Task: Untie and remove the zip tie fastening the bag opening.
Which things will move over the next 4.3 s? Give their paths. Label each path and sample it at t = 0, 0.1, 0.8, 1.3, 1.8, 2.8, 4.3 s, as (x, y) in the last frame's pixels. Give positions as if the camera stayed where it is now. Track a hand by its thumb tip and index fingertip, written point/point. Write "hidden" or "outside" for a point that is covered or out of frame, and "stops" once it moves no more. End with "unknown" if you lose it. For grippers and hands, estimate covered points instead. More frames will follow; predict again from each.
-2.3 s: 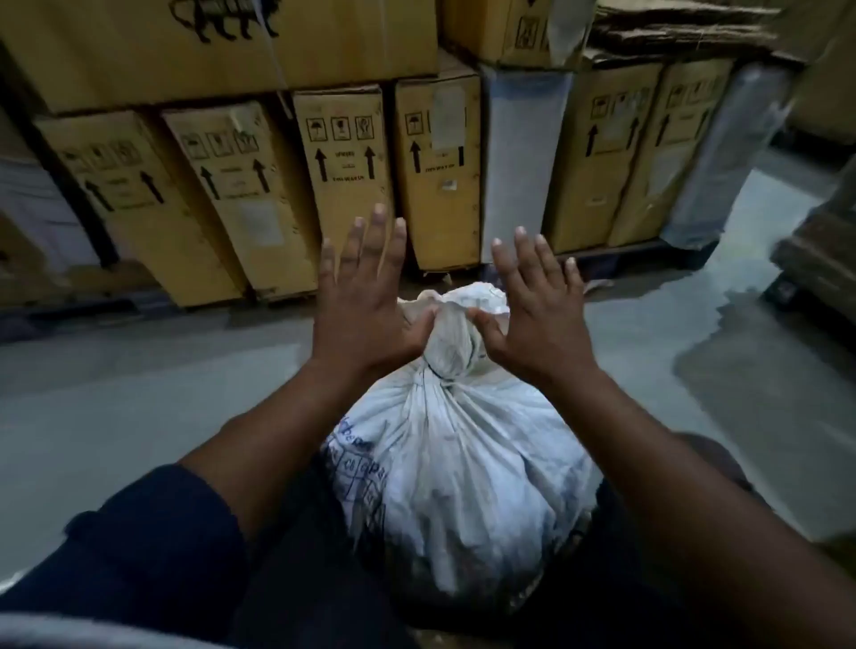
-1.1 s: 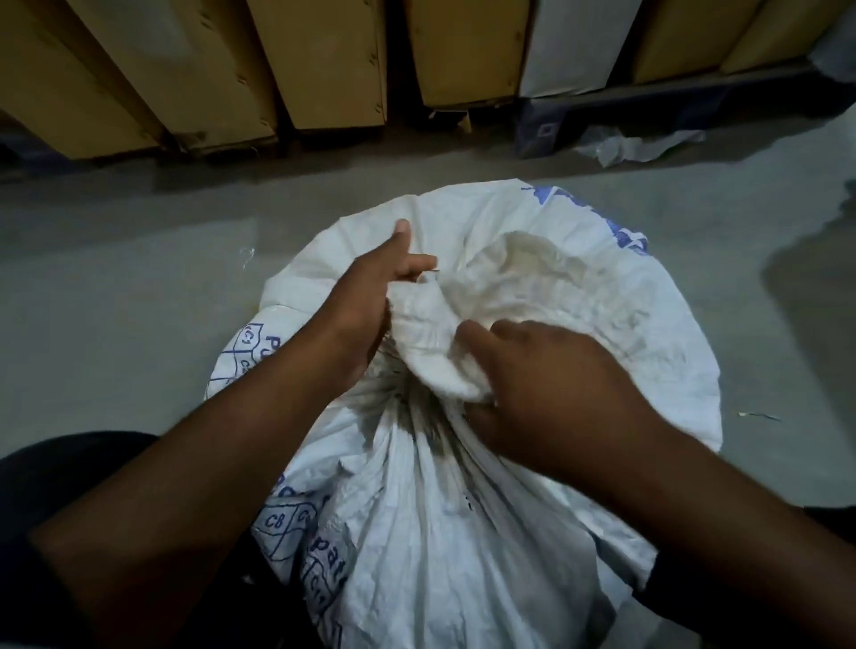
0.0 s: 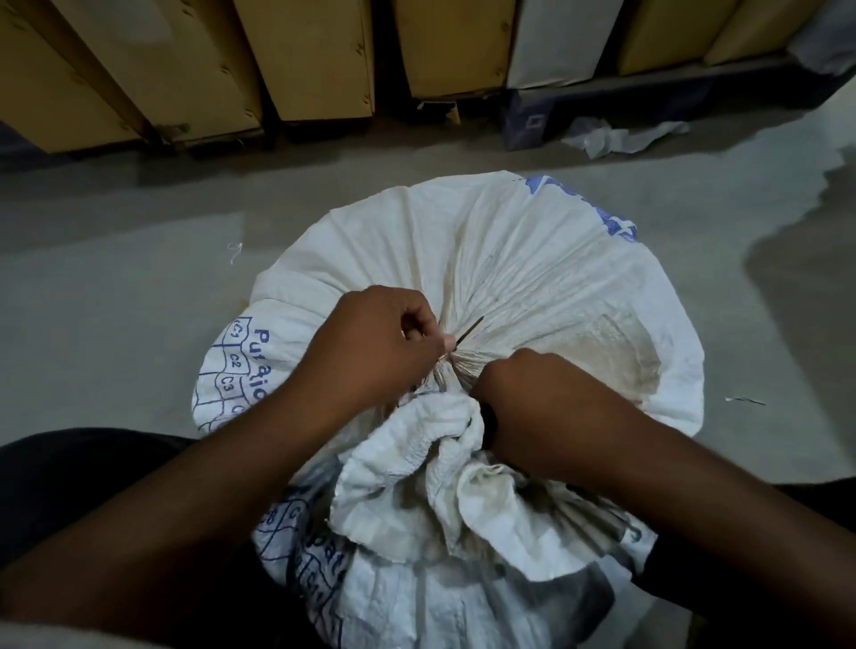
white woven bag: (452, 401) (451, 405) (451, 402) (448, 402) (448, 400) (452, 395) (473, 461)
black zip tie: (465, 333) (464, 334) (452, 348) (458, 345) (461, 344) (471, 324) (610, 276)
left hand: (450, 338)/(430, 345) (457, 353)/(438, 353) (449, 346)/(448, 355) (448, 349)/(448, 358) (448, 348)/(448, 359) (458, 337)/(466, 338) (537, 287)/(532, 272)
right hand: (474, 420)/(505, 422) (464, 424)/(495, 424) (463, 345)/(456, 342) (478, 344)/(463, 340) (506, 354)/(471, 347) (486, 309)/(478, 316) (638, 235)/(665, 227)

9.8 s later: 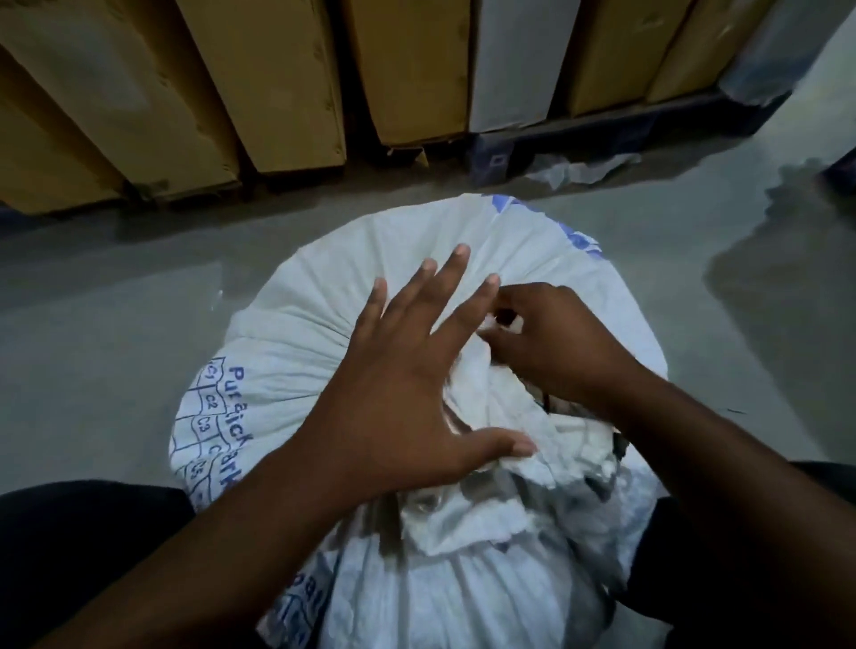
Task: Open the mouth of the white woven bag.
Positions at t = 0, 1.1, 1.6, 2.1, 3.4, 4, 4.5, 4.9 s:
white woven bag: (435, 428) (360, 430) (371, 430) (393, 458) (410, 479) (424, 466) (430, 479) (436, 486)
left hand: (533, 434)/(493, 270) (388, 285)/(317, 241) (330, 257)/(269, 222) (347, 302)/(276, 208) (401, 456)/(402, 372) (400, 431)/(335, 286) (418, 362)/(425, 324) (376, 527)/(393, 408)
right hand: (474, 319)/(482, 333) (444, 360)/(423, 338) (443, 416)/(413, 348) (479, 410)/(483, 412) (418, 396)/(399, 398) (481, 428)/(509, 362) (440, 388)/(420, 344) (465, 421)/(493, 270)

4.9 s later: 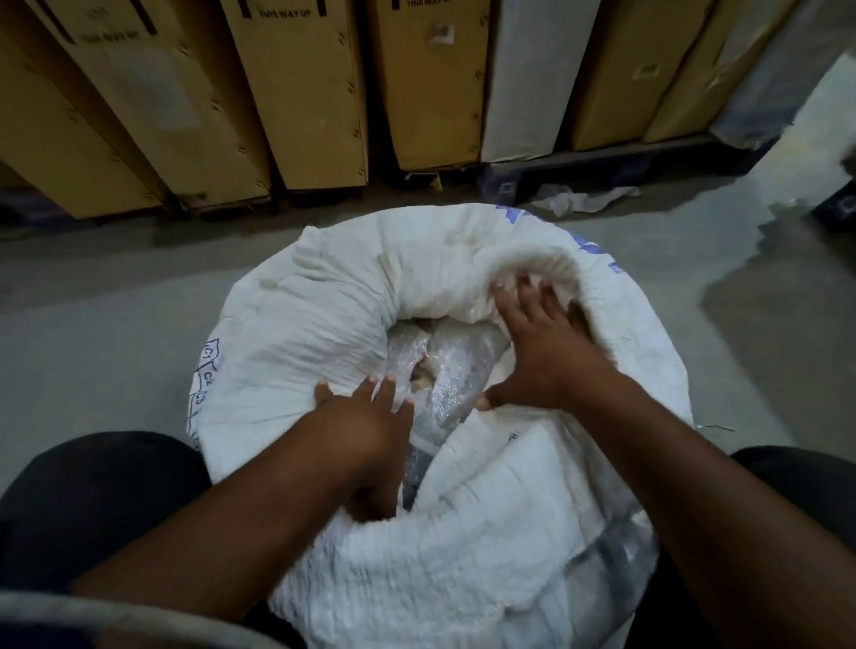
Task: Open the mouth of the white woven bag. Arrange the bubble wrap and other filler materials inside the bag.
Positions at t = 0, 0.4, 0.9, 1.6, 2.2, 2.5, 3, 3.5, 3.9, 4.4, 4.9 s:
white woven bag: (448, 442) (457, 444) (455, 441) (448, 445) (452, 433) (455, 388) (441, 438) (415, 430) (430, 412) (398, 386) (391, 383)
left hand: (390, 490)/(408, 389) (401, 537)/(389, 426) (413, 314)/(357, 249) (414, 396)/(409, 362) (403, 411)/(358, 362) (358, 340)/(329, 285) (348, 490)/(351, 384) (268, 330)/(238, 345) (374, 319)/(342, 218) (361, 287)/(318, 203) (392, 289)/(329, 202)
right hand: (472, 402)/(500, 273) (552, 312)/(624, 231) (474, 463)/(477, 441) (504, 359)/(504, 324) (510, 387)/(558, 271) (554, 343)/(599, 276) (474, 498)/(449, 420) (494, 494)/(501, 460) (457, 340)/(462, 241) (508, 261)/(550, 163) (500, 284)/(534, 186)

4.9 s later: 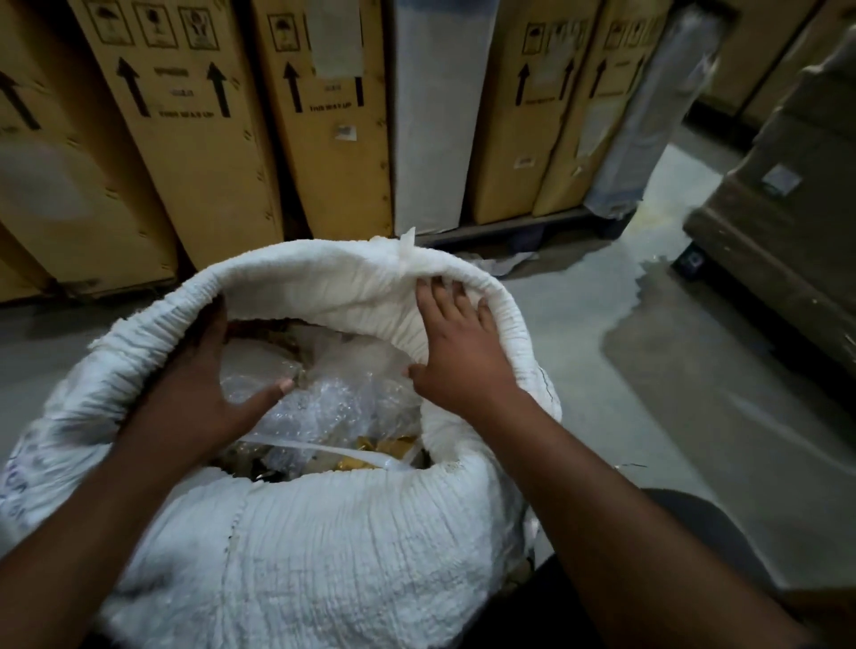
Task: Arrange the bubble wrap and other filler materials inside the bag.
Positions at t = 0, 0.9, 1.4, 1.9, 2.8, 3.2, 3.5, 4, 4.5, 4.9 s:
white woven bag: (294, 482) (279, 472) (321, 469) (318, 486) (326, 482) (332, 446) (329, 454) (326, 465) (317, 535) (316, 553)
left hand: (290, 382)/(222, 297) (233, 334)/(129, 241) (305, 395)/(242, 293) (275, 575)/(290, 411) (270, 369)/(194, 277) (184, 322)/(72, 236) (226, 343)/(106, 241) (249, 444)/(165, 295) (327, 614)/(328, 464) outside/(302, 506)
right hand: (403, 363)/(423, 272) (407, 327)/(444, 245) (398, 376)/(426, 285) (360, 608)/(306, 438) (380, 349)/(415, 268) (429, 323)/(457, 246) (407, 369)/(451, 262) (416, 426)/(439, 299) (372, 529)/(368, 430) outside/(328, 537)

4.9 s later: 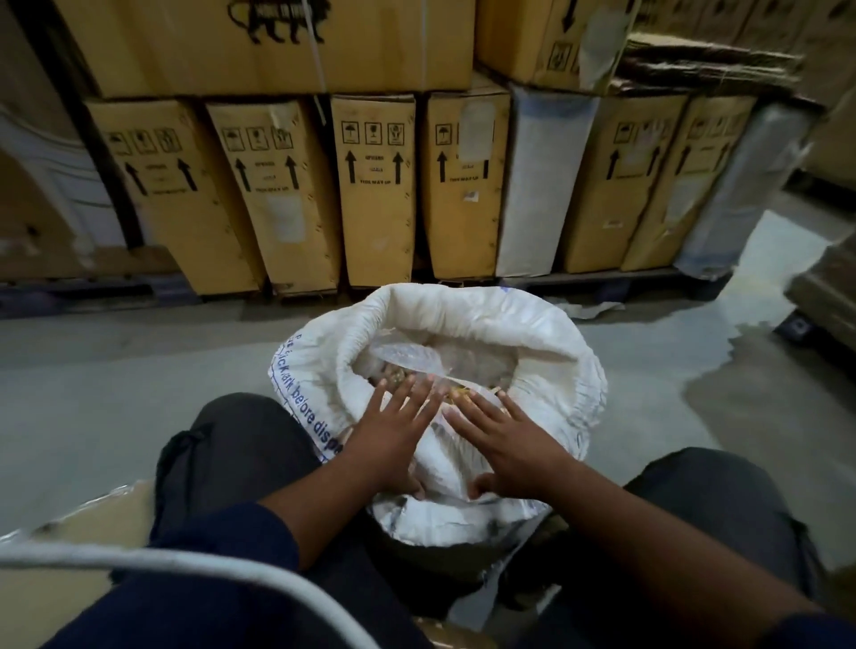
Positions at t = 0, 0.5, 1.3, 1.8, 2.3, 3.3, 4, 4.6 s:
white woven bag: (441, 415) (442, 446) (440, 416) (443, 401) (445, 391) (447, 402) (452, 407) (443, 403)
left hand: (426, 493)/(438, 385) (392, 559)/(434, 476) (408, 365)/(392, 314) (398, 355)/(375, 326) (407, 338)/(400, 296) (394, 355)/(375, 307) (333, 397)/(323, 329) (467, 414)/(448, 345)
right hand: (470, 494)/(450, 407) (500, 569)/(446, 501) (466, 360)/(469, 326) (481, 341)/(485, 322) (469, 334)/(466, 308) (387, 423)/(375, 390) (543, 388)/(568, 346) (445, 375)/(448, 316)

